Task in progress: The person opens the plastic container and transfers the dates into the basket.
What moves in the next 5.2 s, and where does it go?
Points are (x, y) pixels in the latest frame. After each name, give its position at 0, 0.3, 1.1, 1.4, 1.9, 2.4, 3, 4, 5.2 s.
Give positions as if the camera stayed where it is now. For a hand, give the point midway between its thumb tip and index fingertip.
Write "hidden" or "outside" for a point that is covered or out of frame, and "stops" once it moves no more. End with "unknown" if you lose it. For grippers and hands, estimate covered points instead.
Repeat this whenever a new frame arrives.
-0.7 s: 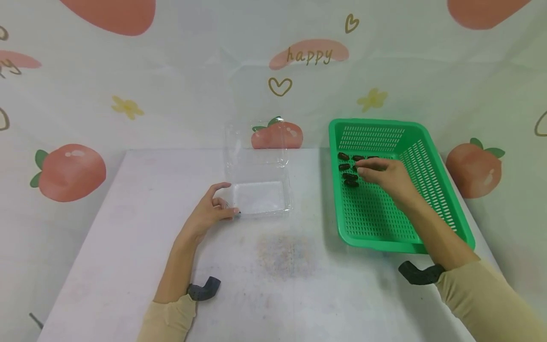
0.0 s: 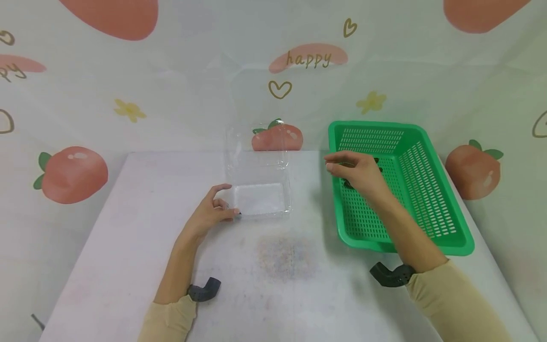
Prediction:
dark brown date: (239, 214) (239, 214) (239, 214) (239, 214) (239, 214) (240, 208) (242, 201) (278, 171) (364, 175)
right hand: (325, 162) (297, 168) (247, 187) (241, 196) (235, 203) (234, 214) (238, 201) (276, 170) (366, 174)

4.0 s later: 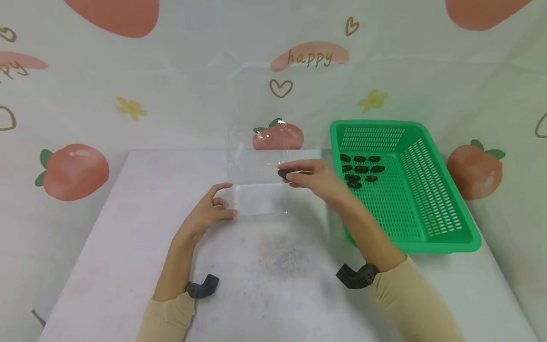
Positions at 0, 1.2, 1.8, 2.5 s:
dark brown date: (283, 173) (368, 174) (369, 183) (370, 188)
right hand: (281, 172) (370, 172) (371, 183) (373, 186)

